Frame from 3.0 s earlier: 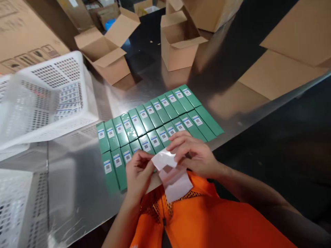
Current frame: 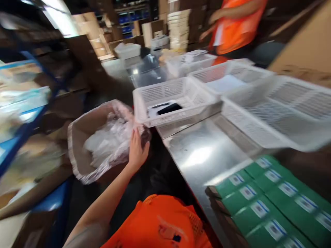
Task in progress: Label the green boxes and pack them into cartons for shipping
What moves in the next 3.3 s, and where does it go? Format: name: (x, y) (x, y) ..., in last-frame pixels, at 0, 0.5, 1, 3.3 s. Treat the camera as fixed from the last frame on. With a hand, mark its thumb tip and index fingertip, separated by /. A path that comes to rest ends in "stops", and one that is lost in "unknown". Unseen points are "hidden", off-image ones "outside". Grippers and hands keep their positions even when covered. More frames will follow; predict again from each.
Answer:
left hand: (147, 144)/(137, 131) (245, 156)/(244, 151) (243, 151)/(245, 148) (253, 162)/(241, 157)

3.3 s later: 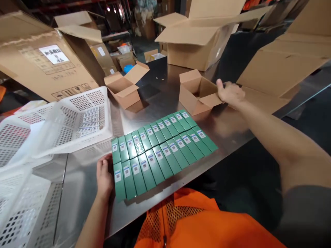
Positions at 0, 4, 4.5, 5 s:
small brown carton: (199, 95) (220, 121) stops
bunch of green boxes: (199, 143) (234, 103) (227, 104) (212, 113)
right hand: (218, 82)/(226, 86) (234, 107)/(234, 76) (210, 97)/(222, 91) (205, 123)/(211, 111)

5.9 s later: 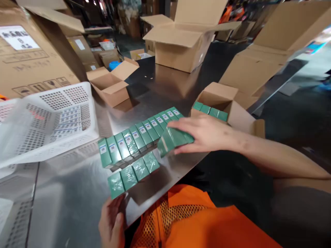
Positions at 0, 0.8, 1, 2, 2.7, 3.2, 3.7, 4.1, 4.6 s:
small brown carton: (216, 110) (216, 110) (216, 110) (216, 110) (216, 110) (216, 110) (237, 115) (259, 128) (253, 133)
bunch of green boxes: (175, 140) (212, 105) (212, 110) (213, 103) (213, 103) (213, 103) (213, 103) (213, 103) hidden
bunch of green boxes: (133, 174) (133, 174) (133, 174) (185, 122) (224, 87) (215, 102) (215, 102) (215, 102) hidden
right hand: (175, 153)/(166, 124) (197, 97)/(205, 92) (197, 97)/(201, 101) (183, 131)/(178, 106) (214, 79)/(222, 71) (210, 106)/(216, 89) (246, 134)/(228, 129) (265, 138)/(302, 125) (247, 139)/(285, 134)

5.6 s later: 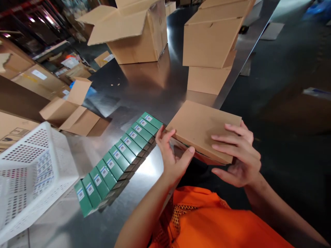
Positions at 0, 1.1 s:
left hand: (192, 148)/(175, 132) (182, 143)/(174, 132)
right hand: (211, 167)/(213, 147) (219, 159)/(218, 154)

